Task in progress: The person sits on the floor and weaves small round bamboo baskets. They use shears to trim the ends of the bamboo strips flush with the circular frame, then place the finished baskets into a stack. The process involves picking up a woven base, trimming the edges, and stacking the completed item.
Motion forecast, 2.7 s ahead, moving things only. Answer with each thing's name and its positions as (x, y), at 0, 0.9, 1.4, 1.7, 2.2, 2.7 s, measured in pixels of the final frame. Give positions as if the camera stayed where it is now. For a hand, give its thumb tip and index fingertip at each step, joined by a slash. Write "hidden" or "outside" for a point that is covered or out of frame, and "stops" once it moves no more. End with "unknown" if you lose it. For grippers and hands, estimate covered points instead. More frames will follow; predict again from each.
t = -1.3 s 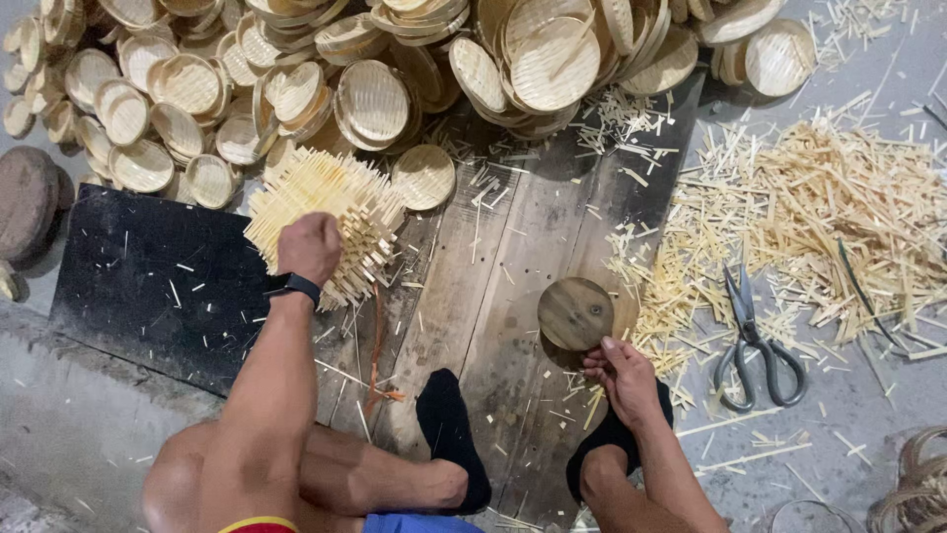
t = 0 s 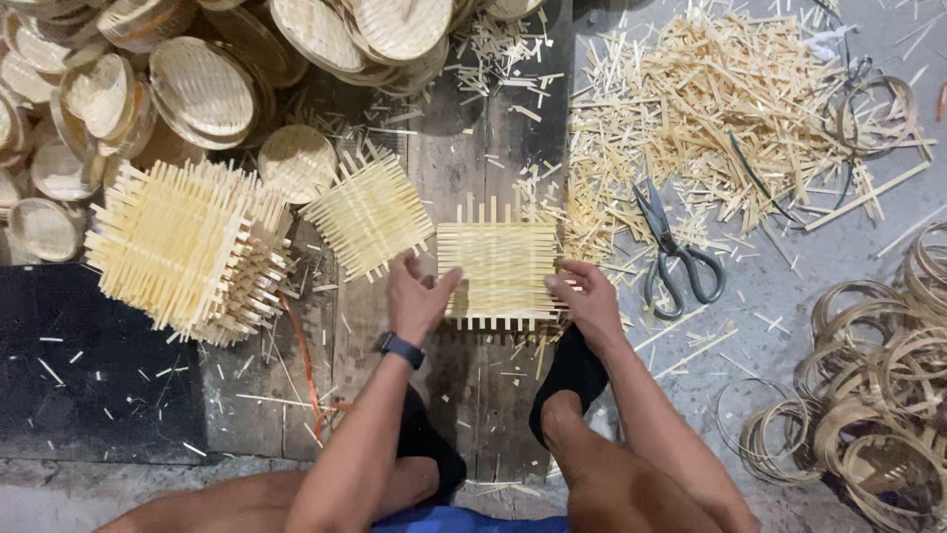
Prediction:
square woven bamboo mat: (497, 269) (512, 262) (520, 270) (512, 266) stops
bamboo rim hoop: hidden hidden hidden (841, 441) (644, 338) (592, 442)
left hand: (450, 274)/(412, 257) (474, 276)/(461, 269) (464, 270)/(417, 248) (435, 257)/(389, 239) (602, 265)/(617, 262) (539, 278)/(573, 352)
right hand: (551, 281)/(562, 267) (550, 284)/(558, 277) (834, 381)/(868, 373) (891, 368)/(905, 376) (737, 353)/(712, 351) (579, 401)/(570, 383)

